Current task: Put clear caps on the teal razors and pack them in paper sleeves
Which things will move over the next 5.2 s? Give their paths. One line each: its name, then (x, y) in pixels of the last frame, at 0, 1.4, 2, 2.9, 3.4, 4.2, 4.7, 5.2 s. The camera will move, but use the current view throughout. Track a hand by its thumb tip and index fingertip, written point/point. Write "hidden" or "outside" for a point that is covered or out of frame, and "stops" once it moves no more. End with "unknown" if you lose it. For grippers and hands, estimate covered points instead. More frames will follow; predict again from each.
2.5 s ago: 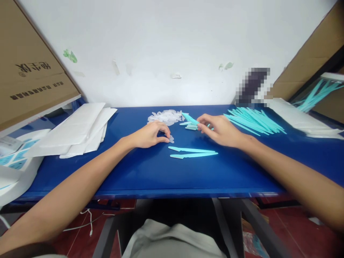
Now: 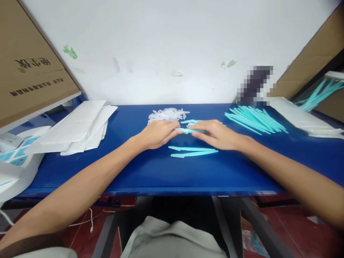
teal razor: (192, 149) (191, 148) (192, 145) (193, 143) (196, 140) (196, 146) stops
clear razor cap: hidden (167, 128) (167, 135) stops
clear razor cap: hidden hidden hidden (169, 132) (166, 131) (164, 126) (164, 124) (167, 132)
left hand: (180, 129)/(175, 132) (163, 130)/(167, 129) (165, 136)/(163, 138) (165, 135)/(170, 134) (164, 130)/(167, 132) (165, 127)/(168, 127) (165, 127)/(168, 127) (170, 136)/(167, 133)
right hand: (194, 134)/(185, 131) (192, 155)/(191, 149) (193, 151)/(194, 148) (196, 145)/(193, 145) (198, 145)/(203, 145) (197, 150)/(197, 147) (199, 150)/(206, 149) (199, 151)/(206, 150)

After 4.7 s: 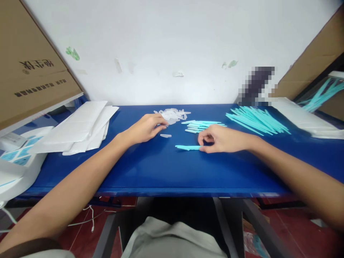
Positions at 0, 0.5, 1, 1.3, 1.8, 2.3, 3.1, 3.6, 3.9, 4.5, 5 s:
teal razor: (197, 147) (197, 148) (195, 147) (195, 135) (197, 129) (198, 129) (197, 131) (195, 134) (195, 135) (194, 138) (196, 134)
teal razor: (197, 148) (197, 148) (195, 148) (193, 136) (196, 132) (196, 132) (196, 133) (194, 135) (194, 136) (193, 139) (195, 136)
clear razor cap: (166, 135) (167, 135) (169, 135) (171, 134) (171, 134) (170, 135) (172, 136) (174, 136) (174, 136) (177, 138) (181, 134)
clear razor cap: (165, 125) (168, 133) (170, 134) (171, 133) (172, 131) (170, 130) (173, 134) (174, 135) (174, 135) (177, 137) (181, 132)
left hand: (166, 127)/(169, 127) (171, 136)/(168, 133) (168, 134)/(172, 136) (171, 133)/(174, 134) (171, 131)/(176, 130) (167, 130)/(172, 130) (171, 136)/(170, 137) (172, 137)/(173, 137) (173, 137)/(174, 137) (179, 140)/(180, 138) (179, 131)/(170, 140)
right hand: (200, 151)/(207, 150) (200, 151)/(207, 151) (199, 150)/(202, 150) (200, 138)/(200, 138) (203, 132)/(196, 130) (202, 131)/(195, 130) (201, 133)/(194, 132) (199, 136)/(192, 135) (198, 137)/(192, 135) (194, 140)/(188, 140) (193, 138)/(192, 138)

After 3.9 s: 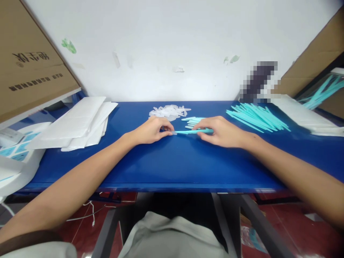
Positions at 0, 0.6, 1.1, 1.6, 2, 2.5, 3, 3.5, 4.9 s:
teal razor: (195, 131) (194, 135) (196, 131) (205, 116) (206, 121) hidden hidden hidden hidden
teal razor: (195, 132) (194, 136) (196, 132) (205, 118) (206, 123) hidden hidden hidden hidden
clear razor cap: (174, 133) (176, 135) (181, 131) (189, 114) hidden hidden hidden hidden hidden
clear razor cap: (174, 132) (176, 134) (181, 128) (189, 112) hidden hidden hidden hidden hidden
bundle of capped teal razors: (195, 122) (195, 122) (195, 122) (195, 122) (195, 122) (204, 125) (202, 125) (198, 126) (188, 134)
left hand: (173, 134)/(174, 134) (179, 136)/(180, 135) (179, 127)/(170, 136) (173, 123)/(169, 129) (174, 134)/(178, 137) (174, 135)/(171, 137) (176, 136)/(174, 140) (184, 141)/(187, 119) (189, 141)/(189, 124)
right hand: (198, 133)/(192, 132) (194, 137)/(188, 137) (193, 135)/(192, 135) (204, 122)/(204, 122) (208, 123)/(206, 122) (209, 132)/(199, 115) (210, 131)/(199, 116) (203, 129)/(193, 122) (194, 138)/(180, 129)

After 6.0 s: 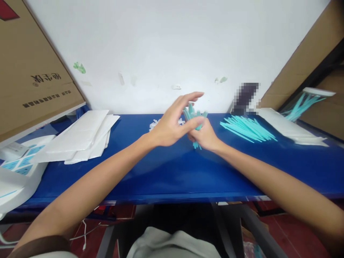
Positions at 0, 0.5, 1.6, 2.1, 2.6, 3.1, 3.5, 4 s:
bundle of capped teal razors: (195, 125) (198, 126) (200, 126) (198, 126) (182, 150) (174, 132) (183, 154) (179, 153)
white paper sleeve: (77, 135) (77, 135) (77, 135) (77, 135) (83, 135) (83, 142) (82, 155) (85, 160)
left hand: (204, 123)/(208, 102) (213, 118)/(225, 103) (216, 101)/(219, 113) (209, 96)/(209, 100) (110, 118)/(96, 115) unknown
right hand: (184, 127)/(190, 128) (180, 130)/(186, 133) (181, 132)/(192, 133) (182, 131)/(194, 131) (185, 149)/(187, 150) (175, 136)/(180, 139) (188, 147)/(188, 149) (186, 147)/(185, 150)

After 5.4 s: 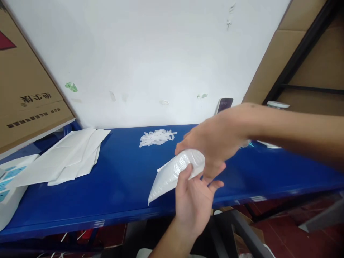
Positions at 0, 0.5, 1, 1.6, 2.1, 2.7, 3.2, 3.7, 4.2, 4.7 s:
white paper sleeve: (176, 172) (280, 120) (258, 131) (255, 133) stops
bunch of uncapped teal razors: hidden hidden hidden (222, 137) (220, 139) (173, 159) stops
left hand: (193, 163)/(203, 154) (184, 172)/(197, 179) outside (170, 161)/(177, 169) (163, 149)/(172, 160) (148, 142)/(141, 151) (162, 160)/(164, 157) (166, 172)/(174, 163) (165, 173)/(171, 167) (165, 167)/(165, 167)
right hand: (193, 159)/(187, 148) (266, 121)/(255, 117) (242, 124)/(253, 122) (218, 142)/(228, 141) (216, 143)/(222, 144) (174, 164)/(177, 158) (175, 154)/(179, 152) (178, 159)/(178, 159) (176, 163)/(178, 162) (175, 161)/(177, 161)

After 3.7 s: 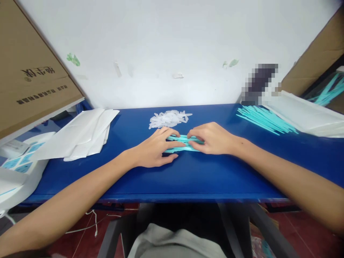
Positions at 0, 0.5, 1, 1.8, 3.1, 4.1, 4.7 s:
left hand: (176, 156)/(187, 146) (176, 157)/(183, 151) (176, 151)/(176, 151) (175, 150)/(176, 143) (170, 139)/(180, 132) (169, 140)/(177, 135) (169, 140)/(177, 137)
right hand: (192, 142)/(191, 142) (189, 147)/(191, 146) (187, 144)/(190, 144) (190, 146)/(193, 150) (185, 143)/(191, 143) (205, 120)/(203, 120) (246, 118)/(255, 122)

